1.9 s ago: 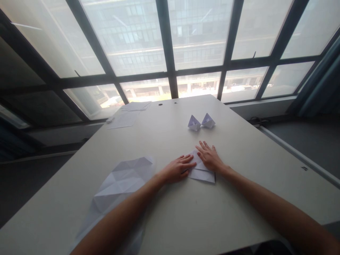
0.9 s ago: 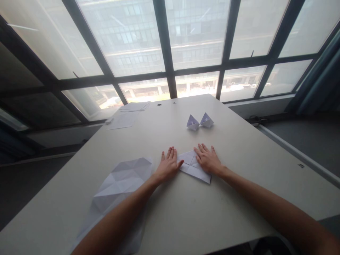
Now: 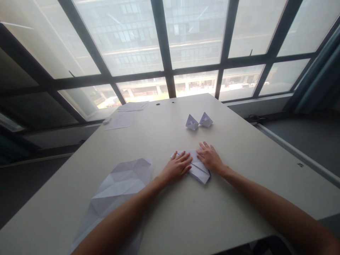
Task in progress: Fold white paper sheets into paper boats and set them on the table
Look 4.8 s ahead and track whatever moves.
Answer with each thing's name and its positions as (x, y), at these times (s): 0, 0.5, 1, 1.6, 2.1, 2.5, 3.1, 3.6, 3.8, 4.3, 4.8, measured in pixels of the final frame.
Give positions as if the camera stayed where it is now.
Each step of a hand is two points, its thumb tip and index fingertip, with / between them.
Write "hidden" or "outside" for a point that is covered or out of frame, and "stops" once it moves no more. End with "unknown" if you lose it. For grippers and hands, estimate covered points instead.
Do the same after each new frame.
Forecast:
white paper folded into a partial boat: (194, 165) (196, 164) (195, 165) (191, 166) (190, 162) (190, 161) (191, 157) (192, 154) (190, 153) (191, 151) (193, 154)
left hand: (191, 167)/(194, 160) (192, 169)/(196, 161) (191, 167)/(195, 162) (187, 166)/(192, 161) (191, 172)/(192, 157) (188, 166)/(191, 154) (186, 163)/(190, 157) (191, 164)/(196, 157) (197, 171)/(201, 161) (193, 168)/(196, 159) (192, 168)/(195, 159)
right hand: (198, 156)/(196, 151) (202, 168)/(197, 148) (200, 161)/(193, 154) (197, 164)/(197, 160) (197, 165)/(199, 161) (197, 165)/(196, 159) (197, 165)/(199, 164) (196, 166)/(197, 165) (196, 166)/(195, 163) (192, 169)/(191, 167) (201, 149)/(197, 146)

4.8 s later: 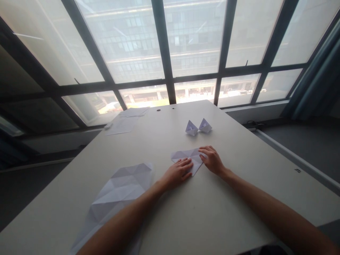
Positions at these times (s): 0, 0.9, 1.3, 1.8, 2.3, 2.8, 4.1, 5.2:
right hand: (201, 155)/(197, 151) (201, 156)/(197, 150) (201, 155)/(197, 151) (202, 156)/(199, 157) (201, 157)/(197, 158) (199, 161)/(192, 158) (192, 169)/(189, 158) (193, 165)/(195, 154)

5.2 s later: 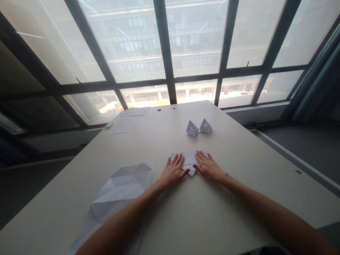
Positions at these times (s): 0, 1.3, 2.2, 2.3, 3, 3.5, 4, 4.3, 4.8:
left hand: (189, 170)/(185, 156) (178, 162)/(178, 156) (180, 162)/(177, 152) (180, 162)/(177, 153) (180, 163)/(179, 157) (180, 165)/(180, 156) (178, 156)/(175, 150) (177, 154)/(173, 148) (176, 154)/(176, 150)
right hand: (193, 165)/(195, 154) (201, 159)/(201, 152) (201, 158)/(201, 149) (201, 158)/(200, 149) (201, 158)/(200, 150) (205, 156)/(201, 151) (204, 152)/(202, 146) (203, 150)/(203, 146) (206, 148)/(209, 145)

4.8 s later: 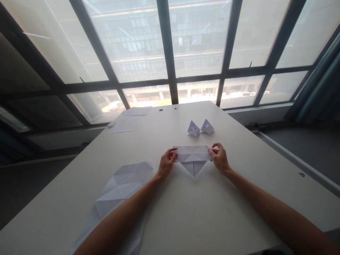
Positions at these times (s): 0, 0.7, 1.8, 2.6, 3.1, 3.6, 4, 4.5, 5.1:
left hand: (177, 154)/(177, 150) (178, 155)/(178, 154) (180, 160)/(181, 154) (194, 172)/(194, 159) unknown
right hand: (208, 148)/(210, 146) (203, 152)/(203, 150) (202, 154)/(202, 153) (206, 155)/(204, 151) (192, 168)/(191, 157) (195, 166)/(197, 155) (198, 163)/(202, 151) (198, 163)/(203, 151) (191, 169)/(194, 156)

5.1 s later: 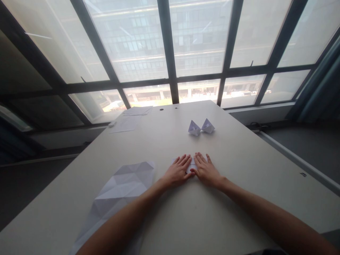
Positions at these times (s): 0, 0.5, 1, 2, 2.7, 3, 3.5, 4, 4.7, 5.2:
white paper folded into a partial boat: (192, 165) (192, 165) (192, 165) (194, 166) (192, 167) (190, 168) (191, 172) (192, 170) (192, 170) (195, 165)
left hand: (195, 174)/(193, 158) (194, 171)/(192, 157) (190, 167)/(186, 154) (185, 163)/(187, 162) (188, 168)/(189, 160) (187, 162)/(189, 161) (190, 167)/(186, 167) (190, 165)/(192, 165) (193, 169)/(198, 165) (192, 164)/(185, 147)
right hand: (191, 169)/(194, 156) (190, 169)/(191, 156) (199, 162)/(200, 152) (204, 156)/(202, 155) (197, 166)/(195, 164) (197, 165)/(194, 163) (196, 165)/(193, 162) (197, 163)/(197, 165) (193, 162)/(198, 167) (197, 162)/(200, 167)

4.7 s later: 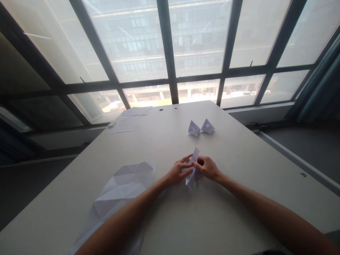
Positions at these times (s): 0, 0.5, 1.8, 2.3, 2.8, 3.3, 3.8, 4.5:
white paper folded into a partial boat: (192, 170) (195, 166) (195, 165) (195, 159) (194, 164) (189, 169) (193, 172) (187, 166)
left hand: (193, 170)/(198, 165) (192, 164)/(185, 147) (185, 163)/(187, 152) (182, 160)/(187, 154) (187, 159)/(185, 152) (184, 156)/(187, 160) (188, 160)/(188, 165) (181, 154)/(183, 155)
right hand: (193, 162)/(198, 167) (198, 162)/(200, 167) (203, 159)/(205, 164) (206, 156)/(200, 150) (204, 160)/(197, 158) (198, 161)/(193, 159) (197, 158)/(198, 162) (194, 166)/(193, 151)

